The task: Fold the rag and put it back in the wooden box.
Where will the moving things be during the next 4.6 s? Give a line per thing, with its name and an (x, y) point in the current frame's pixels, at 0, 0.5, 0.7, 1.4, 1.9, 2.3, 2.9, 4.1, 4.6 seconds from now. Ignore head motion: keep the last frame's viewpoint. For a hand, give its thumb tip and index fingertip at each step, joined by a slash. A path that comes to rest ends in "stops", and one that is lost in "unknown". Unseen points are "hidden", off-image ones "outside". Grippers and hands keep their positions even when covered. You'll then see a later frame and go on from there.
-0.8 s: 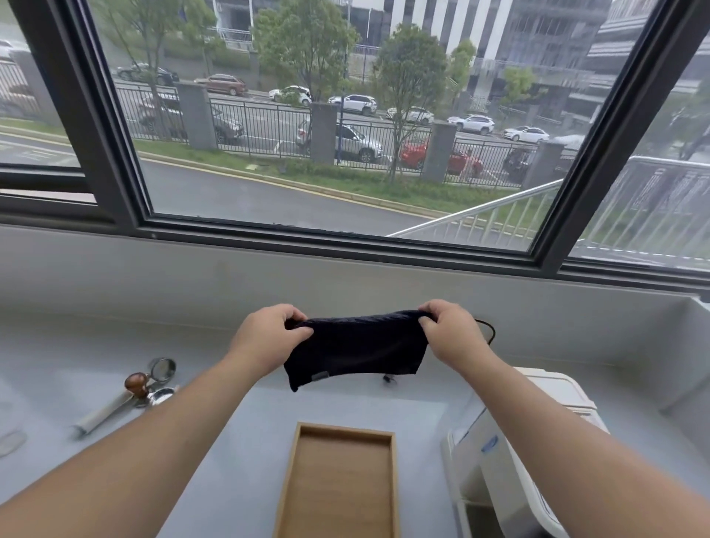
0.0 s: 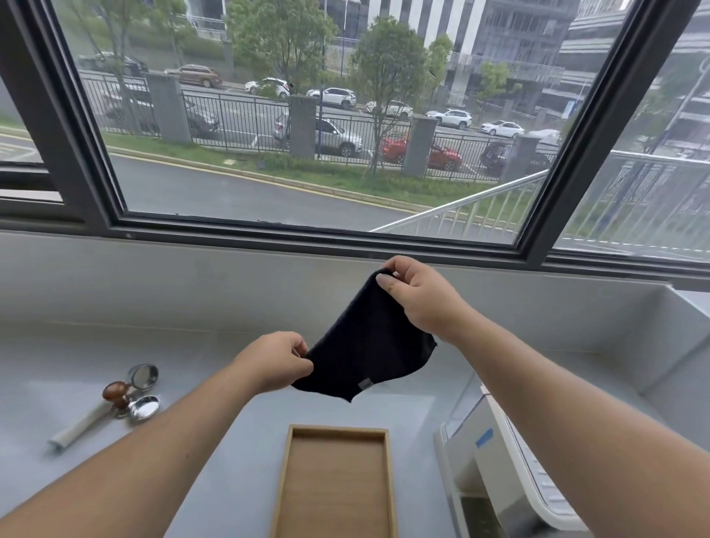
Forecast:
dark navy rag: (368, 342) (390, 368) (380, 362) (362, 348) (351, 348) (347, 358) (344, 412) (334, 479) (336, 478)
left hand: (302, 366)/(304, 365) (373, 356)/(379, 353) (358, 354)/(356, 361) (349, 324)/(363, 326) (344, 311)/(360, 318) (329, 332)/(347, 342) (325, 412)/(326, 398) (314, 475)/(309, 464) (311, 465)/(308, 453)
right hand: (379, 276)/(378, 283) (389, 285)/(387, 291) (394, 296)/(392, 301) (392, 337)/(393, 324) (368, 343)/(354, 335) (370, 344)/(363, 338) (368, 404)/(366, 390) (358, 472)/(356, 457) (366, 462)/(364, 450)

